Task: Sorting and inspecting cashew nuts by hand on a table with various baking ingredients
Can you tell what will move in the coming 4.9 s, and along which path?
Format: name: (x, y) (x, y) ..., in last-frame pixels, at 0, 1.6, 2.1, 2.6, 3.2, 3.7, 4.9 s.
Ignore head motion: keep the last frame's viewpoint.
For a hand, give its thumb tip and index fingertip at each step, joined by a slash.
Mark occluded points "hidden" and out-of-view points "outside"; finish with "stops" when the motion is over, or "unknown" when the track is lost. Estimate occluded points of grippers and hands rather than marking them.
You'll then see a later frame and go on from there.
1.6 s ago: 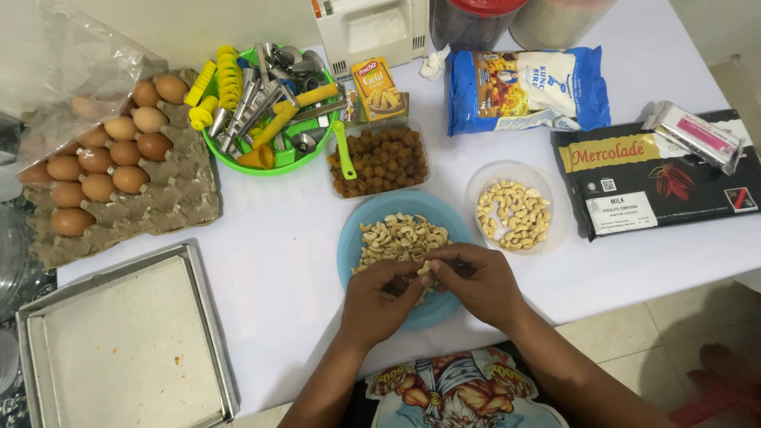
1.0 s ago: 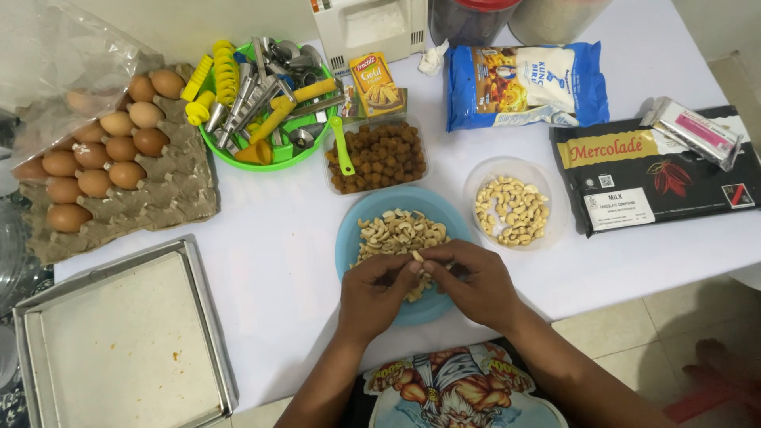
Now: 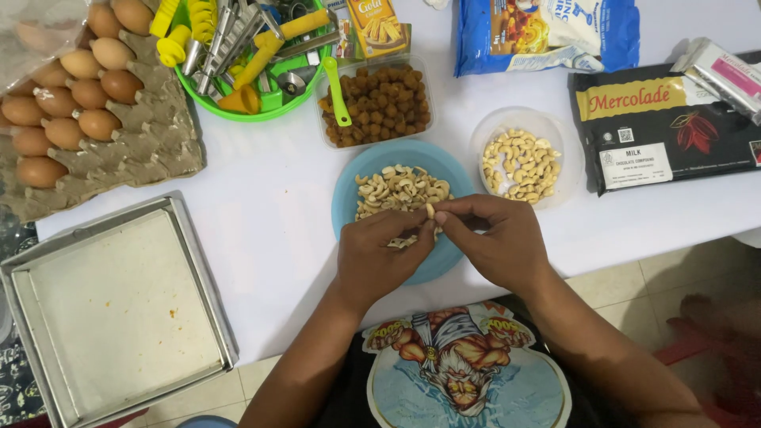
cashew nut: (429, 210) (421, 222) (420, 222) (426, 222) (426, 217) (422, 214) (427, 222)
left hand: (433, 219)/(431, 214) (290, 413)/(285, 421) unknown
right hand: (438, 209)/(437, 202) (423, 226)/(421, 216) (420, 226)/(419, 217) (429, 227)/(424, 217) (430, 224)/(430, 214) (426, 216)/(427, 209) (429, 225)/(426, 220)

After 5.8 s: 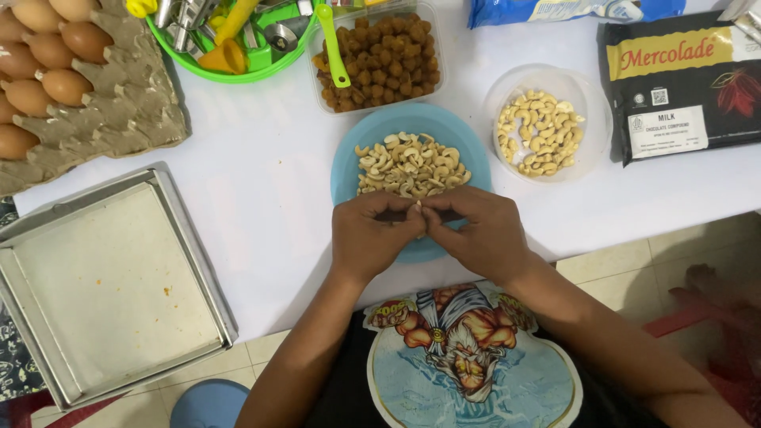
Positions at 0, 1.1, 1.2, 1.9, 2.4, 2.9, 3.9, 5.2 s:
left hand: (420, 209)/(414, 205) (416, 220)/(413, 217) (416, 220)/(414, 216) (416, 219)/(412, 215) (414, 217)/(412, 215) (419, 202)/(418, 208) (411, 198)/(411, 191) (408, 200)/(408, 172)
right hand: (425, 209)/(423, 203) (425, 219)/(425, 218) (424, 220)/(424, 218) (423, 218)/(422, 214) (423, 215)/(423, 211) (426, 208)/(426, 200) (434, 203)/(433, 202) (429, 189)/(418, 167)

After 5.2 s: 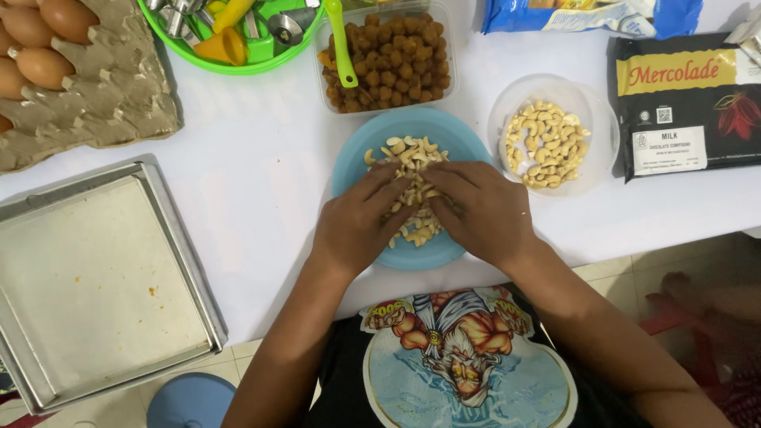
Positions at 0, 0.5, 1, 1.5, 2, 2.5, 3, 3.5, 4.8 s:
left hand: (411, 206)/(414, 177) (421, 190)/(427, 171) (417, 226)/(431, 168) (420, 218)/(445, 205) (430, 223)/(446, 196) (434, 214)/(441, 208) (435, 218)/(445, 208) (434, 222)/(442, 205) (420, 215)/(429, 203)
right hand: (434, 195)/(424, 173) (437, 194)/(433, 169) (442, 197)/(438, 167) (473, 184)/(472, 164) (567, 133)/(570, 112) (541, 129)/(538, 115) (536, 131)/(536, 119) (529, 135)/(527, 124) (527, 148)/(529, 135)

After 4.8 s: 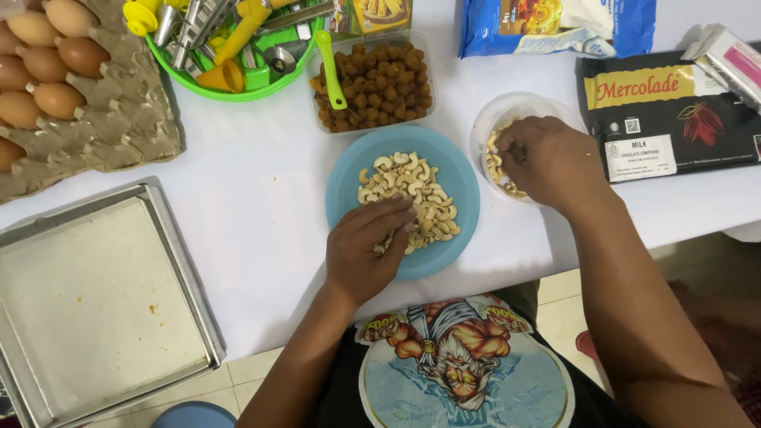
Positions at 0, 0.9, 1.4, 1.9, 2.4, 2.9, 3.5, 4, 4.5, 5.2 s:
left hand: (408, 222)/(415, 211) (425, 204)/(424, 193) (428, 211)/(421, 203) (424, 216)/(418, 204) (419, 220)/(413, 213) (418, 222)/(411, 215) (424, 225)/(414, 214) (417, 206)/(414, 200) stops
right hand: (508, 160)/(509, 148) (436, 208)/(431, 195) (431, 213)/(429, 199) (421, 212)/(422, 201) (418, 215)/(425, 211) (418, 215)/(422, 213) (418, 215)/(426, 208) (421, 210)/(419, 199) (423, 207)/(424, 195) (416, 202)/(418, 193)

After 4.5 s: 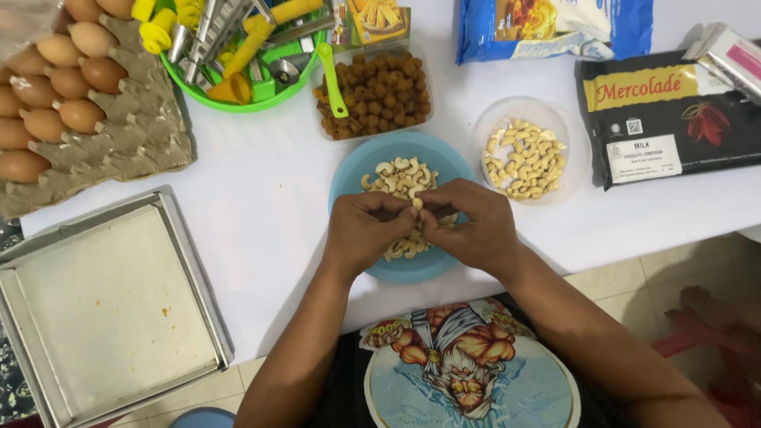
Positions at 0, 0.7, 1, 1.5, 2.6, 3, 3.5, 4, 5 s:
left hand: (417, 210)/(415, 206) (413, 207)/(412, 202) (412, 206)/(410, 201) (413, 211)/(411, 206) (423, 207)/(415, 206) (420, 203)/(413, 203) (404, 192)/(403, 195) (397, 200)/(395, 201) (413, 208)/(420, 203)

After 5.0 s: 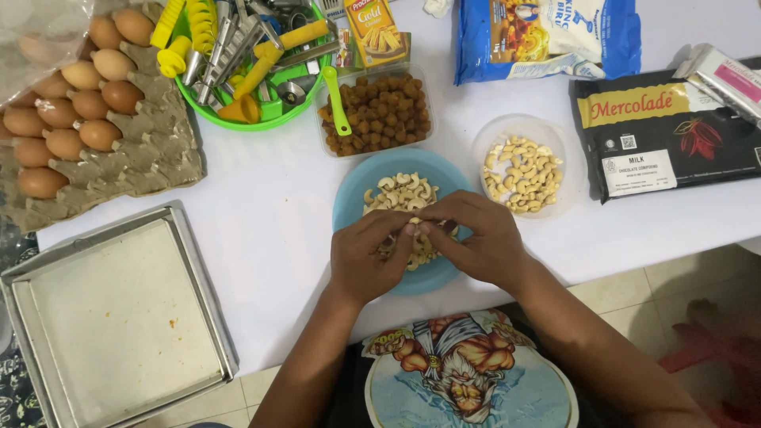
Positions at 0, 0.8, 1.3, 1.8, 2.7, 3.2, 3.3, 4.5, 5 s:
left hand: (412, 221)/(419, 216) (416, 226)/(417, 219) (405, 221)/(401, 214) (389, 232)/(384, 217) (387, 253)/(390, 221) (387, 226)/(394, 212) (389, 225)/(400, 211) unknown
right hand: (421, 225)/(417, 212) (423, 228)/(420, 219) (429, 219)/(429, 215) (442, 201)/(439, 196) (449, 216)/(445, 195) (455, 210)/(448, 191) (472, 199)/(464, 182) (567, 145)/(566, 137) (523, 172)/(527, 161)

